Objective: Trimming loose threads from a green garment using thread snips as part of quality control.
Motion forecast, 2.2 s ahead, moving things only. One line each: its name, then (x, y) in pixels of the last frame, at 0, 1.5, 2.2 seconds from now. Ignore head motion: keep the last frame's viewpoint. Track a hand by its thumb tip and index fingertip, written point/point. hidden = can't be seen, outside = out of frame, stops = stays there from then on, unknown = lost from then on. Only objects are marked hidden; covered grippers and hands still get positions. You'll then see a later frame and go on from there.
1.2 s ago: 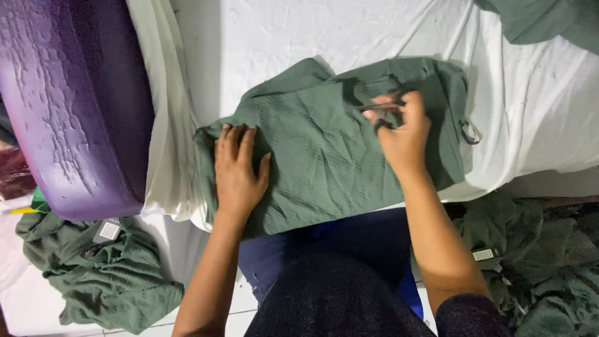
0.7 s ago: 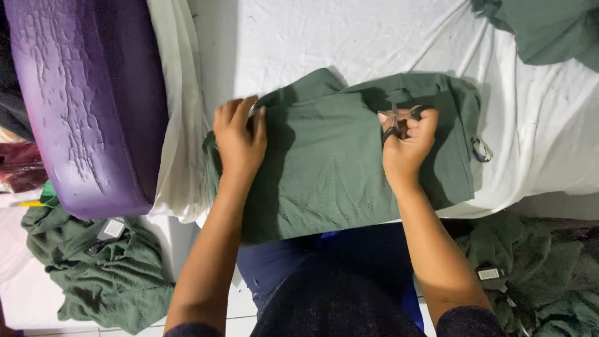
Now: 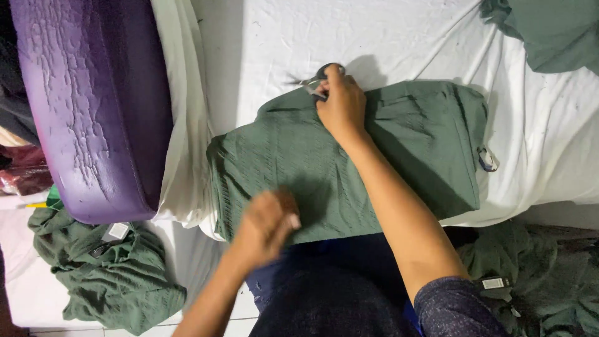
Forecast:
green collared shirt: (344, 167) (336, 252) (333, 161)
black-handled scissors: (316, 82) outside (433, 151)
left hand: (299, 214)/(293, 218) (103, 255)/(110, 233) (268, 201)/(264, 182)
right hand: (322, 98)/(327, 79) outside (404, 163)/(440, 131)

